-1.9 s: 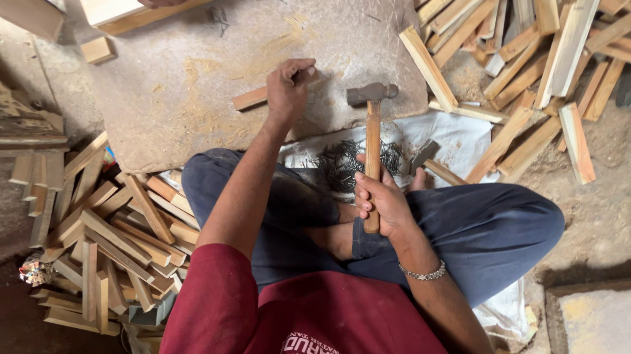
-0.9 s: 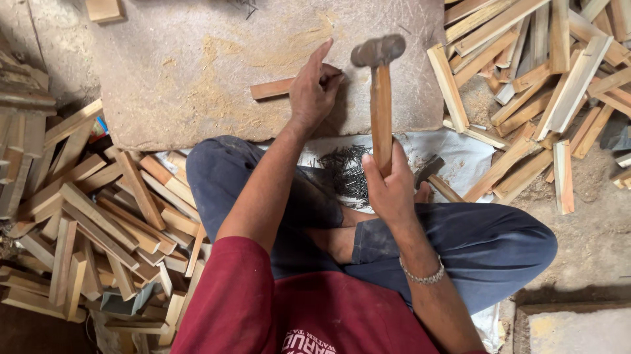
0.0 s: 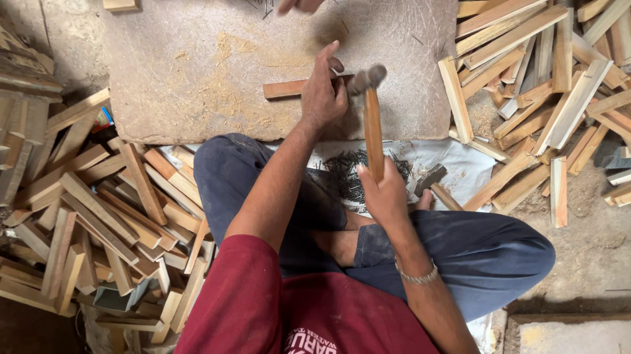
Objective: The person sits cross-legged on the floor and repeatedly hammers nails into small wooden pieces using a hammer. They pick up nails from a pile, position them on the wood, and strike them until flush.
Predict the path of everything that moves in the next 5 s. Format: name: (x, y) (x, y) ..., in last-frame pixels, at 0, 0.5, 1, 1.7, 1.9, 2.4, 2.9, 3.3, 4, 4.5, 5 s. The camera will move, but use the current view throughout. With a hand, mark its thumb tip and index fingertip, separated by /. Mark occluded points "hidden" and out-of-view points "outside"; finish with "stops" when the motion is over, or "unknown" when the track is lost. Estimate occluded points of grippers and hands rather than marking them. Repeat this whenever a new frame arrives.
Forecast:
ball-peen hammer with wooden handle: (372, 118) (386, 150) (384, 152) (384, 154) (387, 153) (389, 150) (375, 105) (395, 150) (388, 150) stops
reddish-brown wooden strip: (300, 88) (297, 94) (273, 90) (311, 86) (305, 87) (305, 87) (305, 87) (305, 87) (305, 87) (305, 87) (282, 89)
left hand: (337, 83)/(332, 41) (351, 65)/(362, 45) (241, 75)/(223, 72) (329, 92)/(325, 74) (353, 173)/(350, 162) (361, 173)/(359, 169) (364, 157)/(360, 157) (356, 146)/(355, 145) (341, 150)/(334, 150) (329, 120)/(333, 121) (326, 69)/(330, 66)
right hand: (360, 165)/(371, 161) (366, 181)/(367, 175) (366, 181)/(365, 175) (367, 180)/(365, 176) (368, 178)/(366, 175) (370, 180)/(371, 176) (364, 144)/(373, 143) (379, 181)/(379, 174) (372, 181)/(371, 174) stops

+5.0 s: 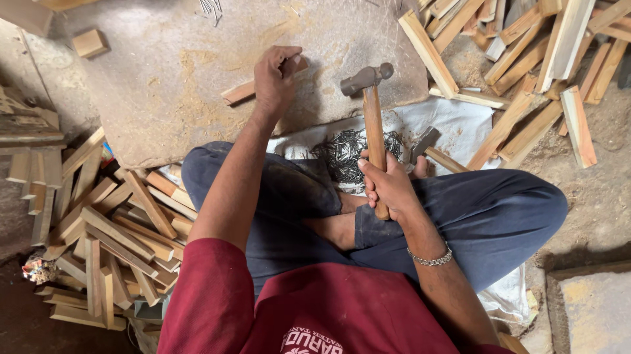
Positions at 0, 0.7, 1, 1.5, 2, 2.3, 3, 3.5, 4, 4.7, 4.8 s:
ball-peen hammer with wooden handle: (373, 126) (374, 127) (353, 77) (362, 51) (355, 103) (364, 136) (361, 140) (373, 120) (374, 121) (365, 131) (365, 131)
reddish-brown wooden strip: (250, 87) (254, 89) (258, 87) (260, 86) (263, 85) (269, 78) hidden hidden hidden (587, 25) (587, 25)
pale wooden strip with orange-brown side: (151, 206) (151, 206) (151, 206) (151, 206) (151, 206) (151, 206) (151, 206) (149, 192) (116, 186) (282, 73) (278, 76)
left hand: (295, 57)/(298, 52) (304, 62)/(306, 57) (312, 63)/(286, 29) (306, 66)/(279, 28) (300, 67)/(281, 28) (285, 69)/(270, 31) (475, 68)/(478, 4) (165, 176)/(146, 177) (126, 172)/(130, 162) (288, 65)/(291, 59) (294, 78)/(292, 73)
right hand: (361, 162)/(362, 156) (360, 164)/(363, 157) (351, 137)/(359, 131) (354, 127)/(367, 109) (350, 152)/(359, 153) (352, 165)/(351, 172) (350, 154)/(354, 170) (366, 146)/(360, 151) (368, 147)/(362, 152) (356, 156)/(350, 148) (356, 155)/(350, 148)

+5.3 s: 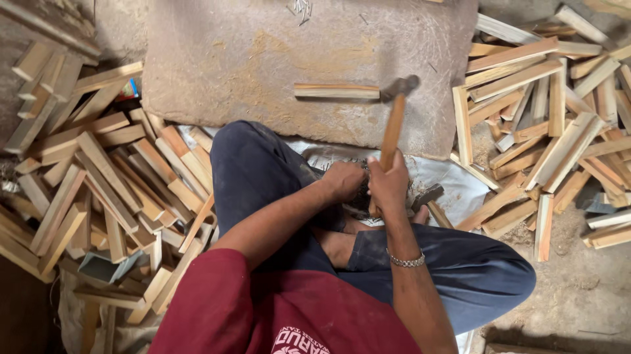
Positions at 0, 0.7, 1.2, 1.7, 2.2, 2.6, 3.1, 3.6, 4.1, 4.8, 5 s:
ball-peen hammer with wooden handle: (393, 128) (397, 169) (390, 171) (392, 171) (392, 173) (393, 173) (394, 116) (407, 108) (475, 92) (387, 163) (384, 164)
pale wooden strip with orange-brown side: (336, 91) (336, 91) (336, 91) (309, 90) (308, 93) (309, 93) (310, 93) (310, 93) (315, 94) (310, 98) (320, 84)
left hand: (354, 187)/(356, 182) (356, 156)/(357, 154) (335, 135)/(337, 126) (344, 91)/(350, 85) (348, 88)/(354, 85) (354, 92)/(357, 88) (360, 97)/(357, 60) (363, 101)/(355, 57) (345, 93)/(347, 54) (354, 96)/(355, 69) (354, 85)/(368, 65)
right hand: (371, 158)/(380, 154) (380, 191)/(380, 181) (373, 191)/(372, 181) (376, 190)/(374, 180) (374, 195)/(373, 185) (374, 194)/(374, 187) (380, 157)/(394, 144) (387, 157)/(405, 141) (418, 147)/(431, 138) (374, 189)/(384, 183) (370, 185)/(371, 188)

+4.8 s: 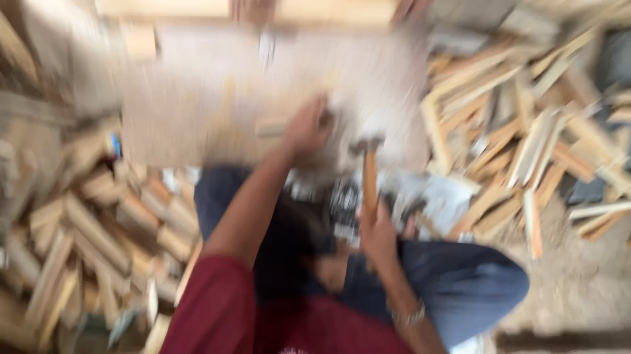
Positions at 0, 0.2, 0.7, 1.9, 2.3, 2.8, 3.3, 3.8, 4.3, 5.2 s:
ball-peen hammer with wooden handle: (370, 179) (367, 181) (369, 183) (355, 162) (371, 185) (372, 196) (372, 196) (366, 150) (382, 124) (360, 199)
pale wooden strip with orange-brown side: (286, 128) (292, 114) (288, 118) (294, 125) (294, 125) (278, 126) (275, 128) (279, 130) (284, 129) (294, 126)
left hand: (329, 119)/(325, 94) (326, 111)/(336, 91) (261, 113)/(242, 120) (345, 199)/(345, 196) (346, 199)/(350, 194) (320, 116)/(322, 108) (323, 115)/(325, 111) (331, 123)/(323, 97) (326, 121)/(314, 85) (309, 123)/(305, 91)
right hand: (361, 207)/(370, 199) (356, 203)/(358, 206) (355, 204)/(359, 208) (346, 186)/(351, 187) (361, 203)/(362, 203) (362, 213)/(359, 208) (361, 214)/(358, 211) (358, 191)/(368, 180) (367, 176)/(382, 159) (350, 217)/(345, 218)

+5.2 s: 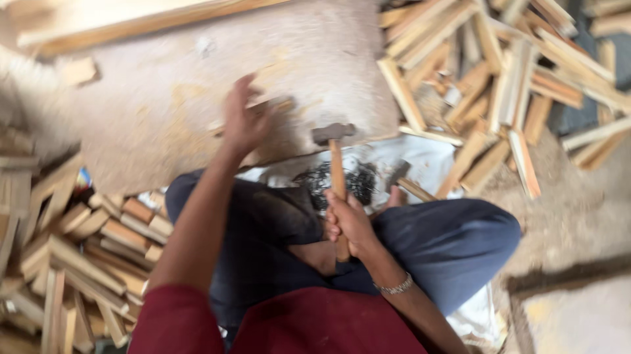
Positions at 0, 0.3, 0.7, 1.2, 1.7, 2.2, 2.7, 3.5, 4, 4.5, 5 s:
ball-peen hammer with wooden handle: (338, 175) (331, 173) (334, 179) (343, 165) (341, 165) (339, 168) (338, 168) (342, 135) (348, 151) (354, 166) (351, 167)
pale wooden strip with orange-brown side: (256, 115) (279, 80) (500, 60) stops
pale cream wooden strip: hidden hidden hidden hidden hidden (108, 189) (257, 114) (253, 114) (253, 114) (253, 114) (239, 121)
left hand: (269, 108)/(254, 76) (277, 102)/(253, 70) (396, 108)/(384, 60) (138, 216)/(137, 210) (157, 227)/(158, 228) (77, 214)/(61, 220) (231, 119)/(221, 118) (327, 184)/(328, 181) (330, 180)/(329, 179) (301, 149)/(304, 140) (285, 98)/(285, 93)
right hand: (330, 195)/(327, 197) (322, 191)/(322, 195) (326, 190)/(329, 199) (339, 183)/(333, 185) (338, 184)/(333, 186) (334, 186)/(329, 187) (334, 187)/(328, 187) (329, 167)/(337, 166) (340, 176)/(342, 171) (348, 188)/(343, 183) (343, 191)/(340, 186)

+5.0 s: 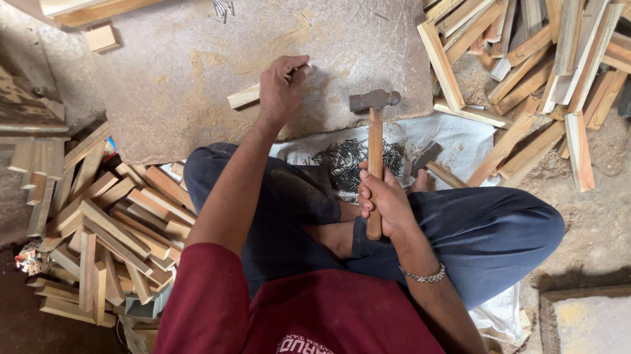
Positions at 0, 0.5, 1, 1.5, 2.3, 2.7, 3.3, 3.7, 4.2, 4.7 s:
ball-peen hammer with wooden handle: (375, 148) (376, 150) (349, 87) (386, 81) (370, 147) (371, 146) (371, 148) (372, 145) (352, 98) (380, 137)
pale cream wooden strip: (256, 92) (257, 94) (260, 93) (260, 91) (258, 91) (245, 79) (277, 83) stops
left hand: (307, 68)/(308, 62) (311, 67)/(311, 64) (320, 71)/(296, 37) (304, 76)/(282, 34) (309, 64)/(312, 52) (215, 56)/(198, 63) (285, 87)/(281, 77) (336, 145)/(333, 138) (353, 166)/(353, 162) (355, 169)/(354, 167)
right hand: (364, 172)/(361, 166) (364, 175)/(362, 168) (345, 140)/(359, 121) (352, 136)/(371, 117) (357, 171)/(361, 173) (358, 170)/(359, 171) (359, 172)/(359, 172) (359, 172)/(363, 171) (344, 137)/(357, 133) (366, 170)/(370, 162)

